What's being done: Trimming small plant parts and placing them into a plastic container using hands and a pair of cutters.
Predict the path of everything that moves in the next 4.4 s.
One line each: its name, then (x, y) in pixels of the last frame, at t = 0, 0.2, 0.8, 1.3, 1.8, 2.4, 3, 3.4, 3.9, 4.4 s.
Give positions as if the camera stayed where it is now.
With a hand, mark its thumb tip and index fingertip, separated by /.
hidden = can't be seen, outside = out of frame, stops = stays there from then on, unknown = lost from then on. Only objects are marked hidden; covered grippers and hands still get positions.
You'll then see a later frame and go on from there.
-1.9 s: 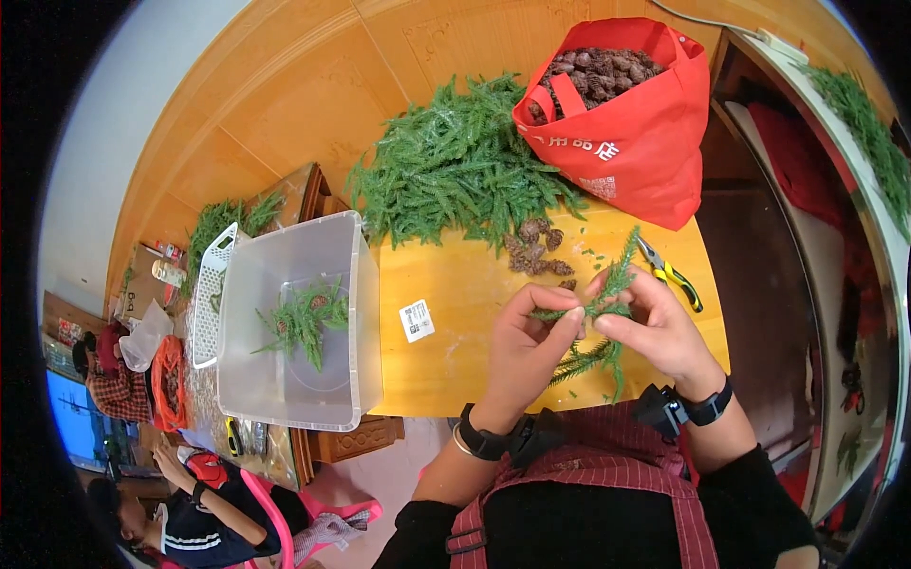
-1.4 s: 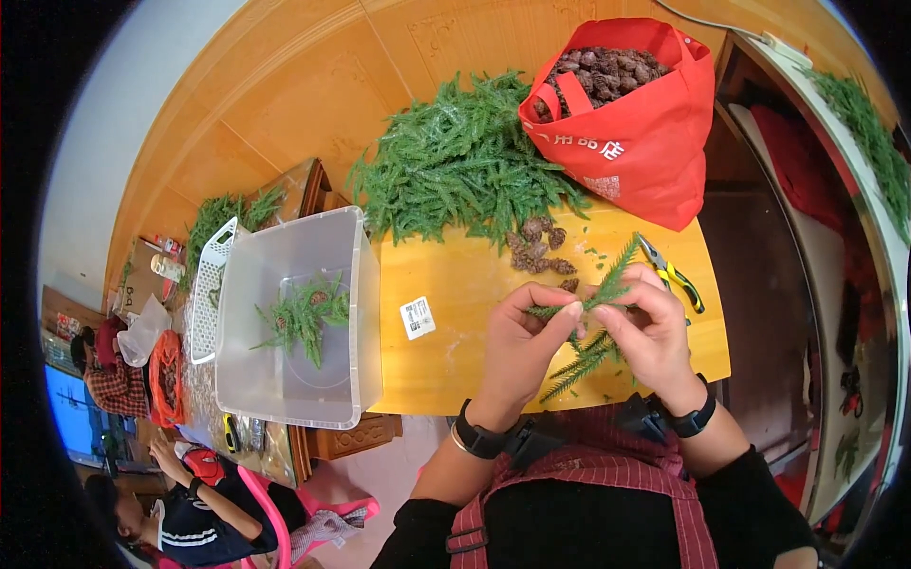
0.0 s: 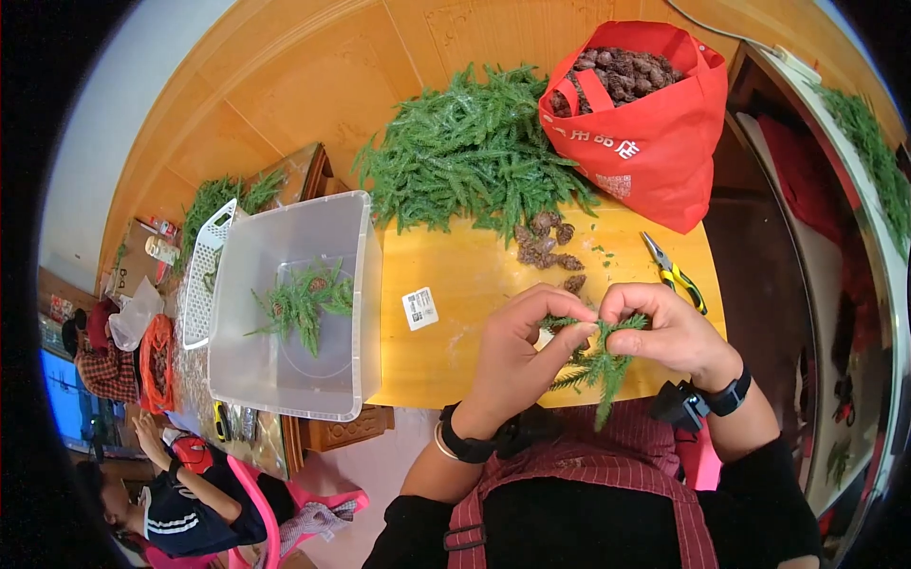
green artificial pine sprig: (601, 333) (595, 331) (580, 318) (568, 307) (573, 309) (582, 299) (573, 323) (588, 327) (580, 319) (572, 319)
left hand: (582, 330)/(583, 315) (583, 329)/(586, 315) (570, 320)/(569, 310) (560, 314)/(557, 302) (560, 316)/(557, 301) (561, 320)/(561, 303) (561, 309)/(561, 299) (571, 325)/(572, 313) (566, 324)/(566, 312) (560, 322)/(559, 313)
right hand: (607, 349)/(611, 337) (598, 348)/(609, 334) (591, 325)/(616, 320) (579, 306)/(600, 303) (586, 316)/(601, 303) (589, 320)/(588, 305) (599, 313)/(581, 304) (600, 308)/(583, 326) (586, 340)/(594, 323) (587, 330)/(602, 318)

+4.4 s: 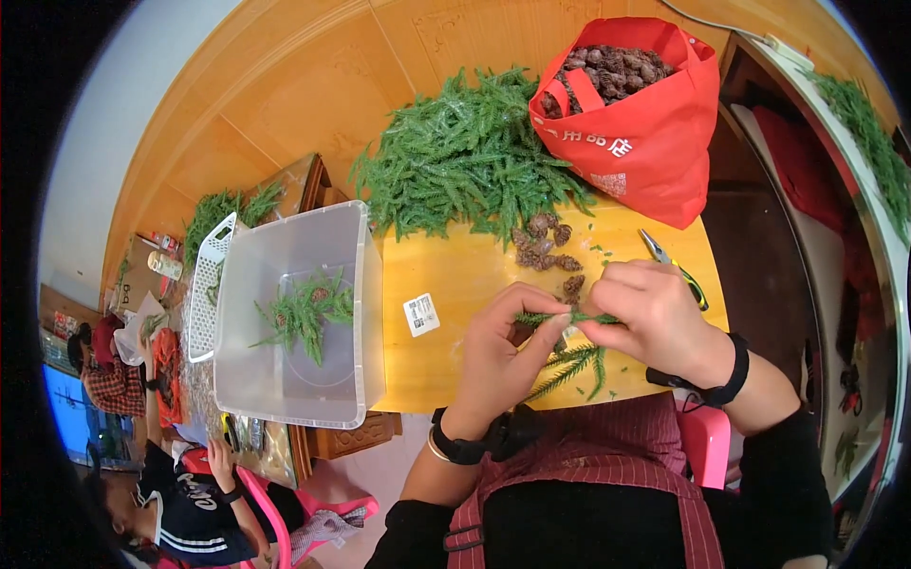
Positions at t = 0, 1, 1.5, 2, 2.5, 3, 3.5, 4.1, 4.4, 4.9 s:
green artificial pine sprig: (575, 319) (521, 324) (529, 339) (515, 328) (510, 337) (555, 326) (555, 307) (557, 304) (564, 318) (568, 319)
left hand: (563, 322)/(562, 313) (484, 312)/(482, 306) (507, 308)/(504, 304) (485, 315)/(484, 307) (471, 313)/(470, 311) (526, 314)/(522, 308) (531, 310)/(530, 297) (541, 308)/(540, 295) (543, 313)/(544, 302) (552, 310)/(550, 303)
right hand: (591, 329)/(605, 317) (837, 331)/(859, 327) unknown

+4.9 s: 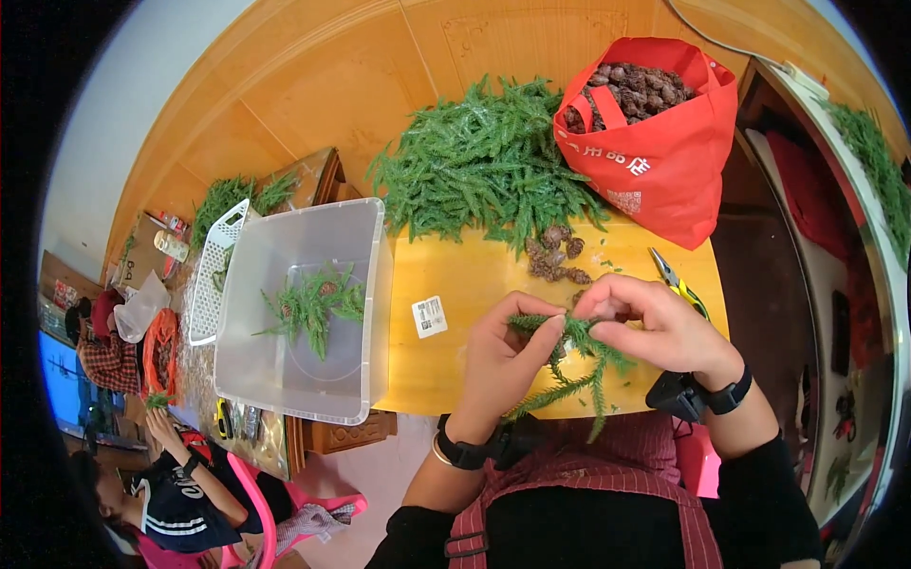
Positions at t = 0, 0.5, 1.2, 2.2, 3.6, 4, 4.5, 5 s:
green artificial pine sprig: (575, 331) (578, 325) (572, 311) (591, 327) (608, 345) (611, 352) (610, 343) (593, 331)
left hand: (560, 321)/(558, 314) (568, 320)/(564, 313) (556, 314)/(552, 307) (583, 342)/(576, 330) (591, 348)/(594, 337) (595, 352)/(596, 341) (595, 343)/(596, 323) (571, 337)/(575, 324)
right hand: (599, 340)/(586, 318) (593, 333)/(592, 311) (588, 317)/(604, 298) (603, 338)/(603, 324) (618, 351)/(604, 345) (618, 362)/(610, 353) (620, 344)/(610, 337) (616, 296)/(599, 319)

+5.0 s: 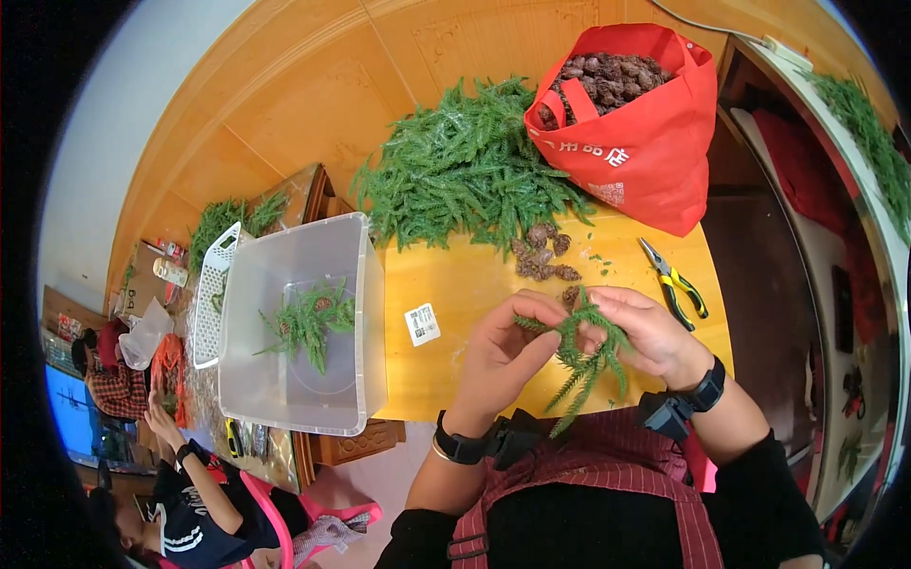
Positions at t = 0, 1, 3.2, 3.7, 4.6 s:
green artificial pine sprig: (576, 330) (588, 312) (571, 310) (577, 337) (582, 361)
yellow and black pliers: hidden hidden (703, 280) (632, 319) (626, 337)
left hand: (554, 338)/(557, 324) (558, 335)/(555, 315) (554, 333)/(545, 309) (558, 342)/(549, 320) (563, 369)/(545, 323)
right hand: (598, 292)/(583, 317) (622, 274)/(607, 267) (716, 314)/(712, 322) (668, 359)/(671, 340) (667, 363)/(679, 334)

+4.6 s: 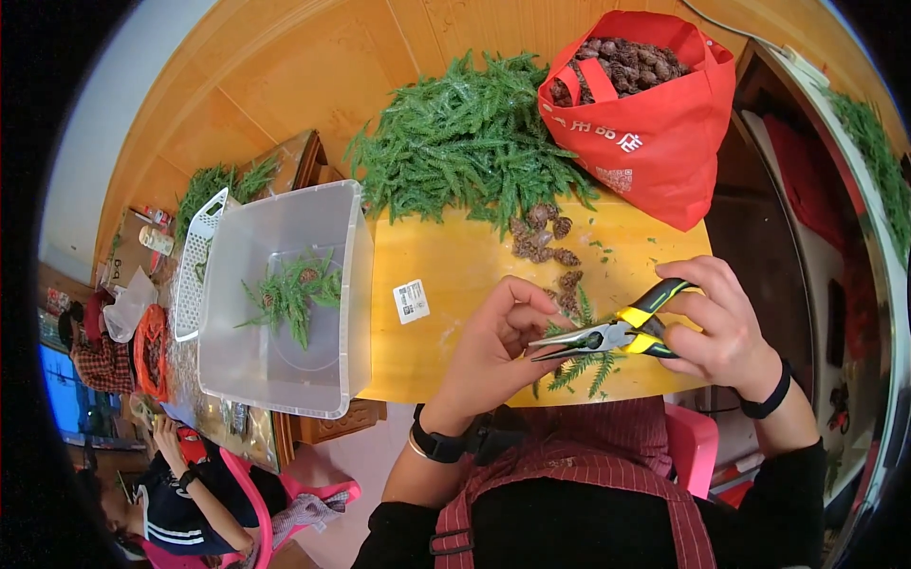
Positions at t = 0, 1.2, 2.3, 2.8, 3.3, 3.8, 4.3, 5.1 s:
green artificial pine sprig: (584, 353) (576, 344) (565, 322) (555, 314) (549, 312) (548, 316) (560, 313) (549, 309)
yellow and black pliers: (631, 331) (623, 332) (658, 321) (611, 327) (601, 325) (590, 336) (591, 343) (574, 325)
left hand: (562, 360)/(546, 310) (558, 350)/(537, 292) (548, 341)/(515, 304) (547, 330)/(508, 301) (543, 333)/(496, 304) (542, 347)/(495, 318) (544, 348)/(499, 311) (533, 334)/(490, 303)
right hand: (669, 361)/(685, 333) (652, 358)/(677, 344) (661, 384)/(685, 364) (616, 388)/(632, 362) (608, 387)/(627, 363) (600, 395)/(617, 370) (601, 384)/(624, 366) (605, 368)/(606, 343)

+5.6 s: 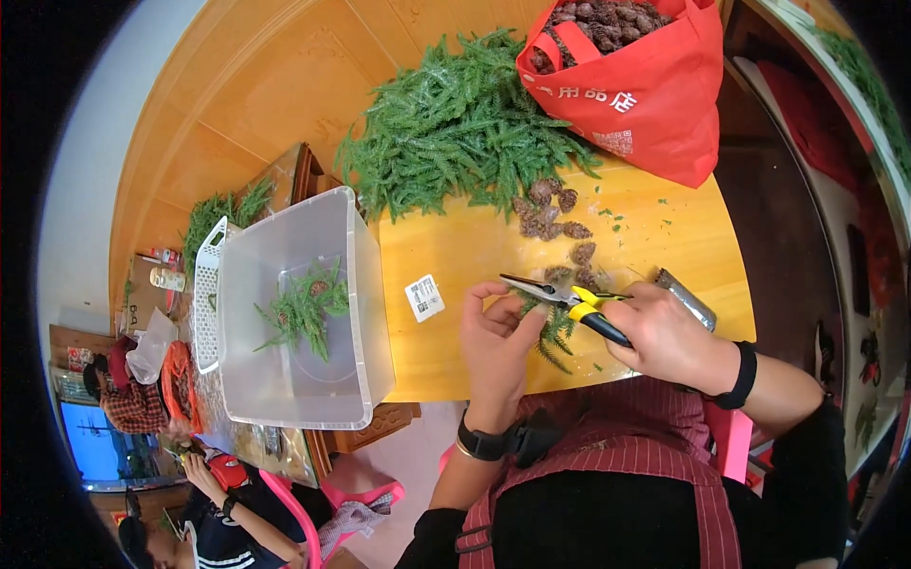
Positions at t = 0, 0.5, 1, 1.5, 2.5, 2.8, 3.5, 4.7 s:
green artificial pine sprig: (552, 310) (545, 300) (567, 297) (578, 304) (517, 316) (503, 309) (471, 305) (471, 305)
yellow and black pliers: (576, 302) (614, 235) (651, 229) (644, 224) stops
small brown pine cone: (558, 276) (558, 276) (558, 276) (558, 276) (558, 276) (558, 276) (554, 275) (582, 299)
left hand: (540, 310)/(504, 288) (525, 314)/(494, 287) (549, 315)/(518, 275) (569, 324)/(546, 279) (507, 307)/(499, 280) (497, 283)/(484, 254) (561, 289)/(551, 271) (598, 319)/(577, 281)
right hand: (615, 340)/(620, 322) (637, 283)/(644, 278) (671, 262)/(679, 247) (602, 299)/(606, 292) (593, 311)/(590, 294) (621, 263)/(618, 253) (646, 251)/(648, 245) (631, 277)/(632, 270)

